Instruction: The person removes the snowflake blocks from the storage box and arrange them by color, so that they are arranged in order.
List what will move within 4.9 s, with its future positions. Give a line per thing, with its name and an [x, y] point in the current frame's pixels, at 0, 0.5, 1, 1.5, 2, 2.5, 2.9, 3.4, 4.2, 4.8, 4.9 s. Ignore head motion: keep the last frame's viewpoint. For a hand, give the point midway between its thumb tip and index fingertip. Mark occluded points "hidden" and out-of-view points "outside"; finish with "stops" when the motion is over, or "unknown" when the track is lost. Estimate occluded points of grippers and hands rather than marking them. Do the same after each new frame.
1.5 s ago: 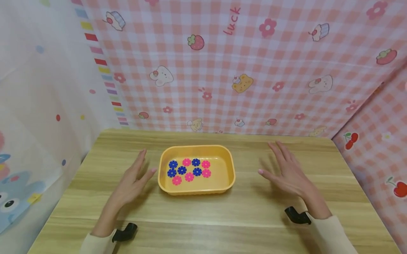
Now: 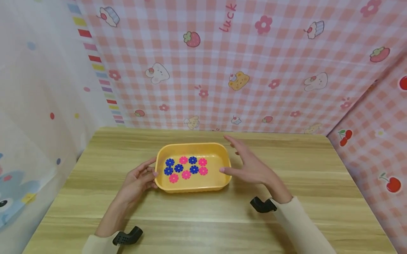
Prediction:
pink snowflake block: [186, 175] [186, 175] [186, 175] [186, 175] [186, 175] [186, 177] [186, 175] [187, 172] [201, 165] [215, 158] [217, 156]
right hand: [220, 151] [209, 150] [197, 155] [188, 163] [186, 172] [187, 174] [189, 171] [190, 168] [204, 163] [216, 155] [218, 154]

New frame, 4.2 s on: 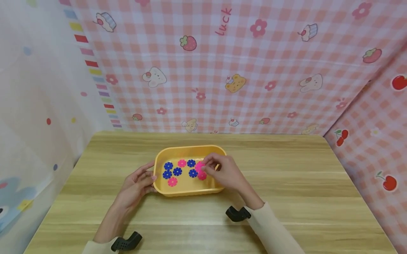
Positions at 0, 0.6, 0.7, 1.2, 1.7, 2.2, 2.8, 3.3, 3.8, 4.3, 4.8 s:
pink snowflake block: [200, 168] [213, 160] [215, 158] [230, 151] [244, 152] [253, 156] stops
right hand: [202, 166] [214, 158] [217, 156] [230, 150] [244, 151] [253, 154] [253, 155] [254, 150] [245, 147] [232, 148] [214, 155]

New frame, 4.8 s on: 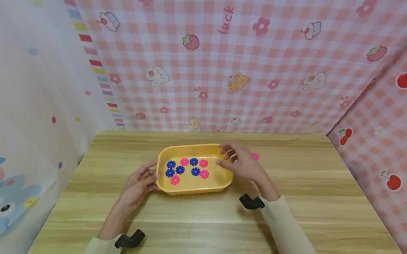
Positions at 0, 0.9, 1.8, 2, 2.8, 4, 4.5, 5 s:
pink snowflake block: [204, 174] [204, 174] [198, 181] [198, 181] [199, 180] [210, 162] [228, 153] [246, 152]
right hand: [216, 154] [201, 168] [197, 177] [198, 178] [198, 178] [211, 160] [227, 152] [245, 151]

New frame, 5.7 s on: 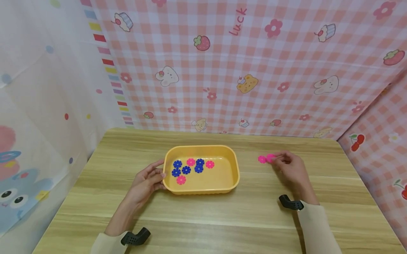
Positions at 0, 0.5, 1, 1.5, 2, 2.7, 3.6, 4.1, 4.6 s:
right hand: [269, 156] [271, 159] [272, 157] [267, 152] [256, 150] [238, 150] [210, 158] [204, 160] [205, 169]

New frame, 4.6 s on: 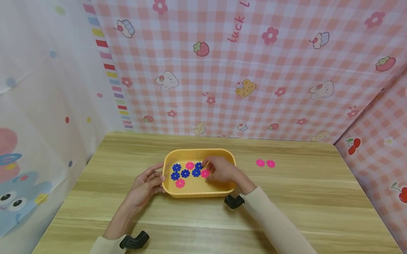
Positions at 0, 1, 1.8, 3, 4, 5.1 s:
pink snowflake block: [205, 174] [204, 176] [211, 171] [242, 163] [272, 161] [282, 164]
right hand: [204, 172] [203, 173] [212, 168] [241, 162] [270, 159] [280, 162]

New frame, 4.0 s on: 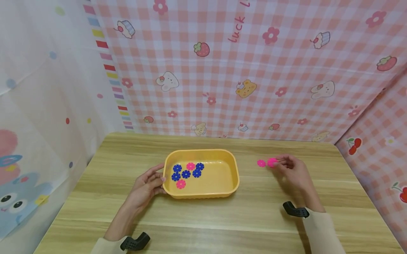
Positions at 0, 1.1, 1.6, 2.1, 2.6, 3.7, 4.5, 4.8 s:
pink snowflake block: [273, 162] [283, 164] stops
right hand: [271, 160] [281, 162] [279, 159] [271, 155] [257, 153] [220, 159] [195, 170] [188, 174]

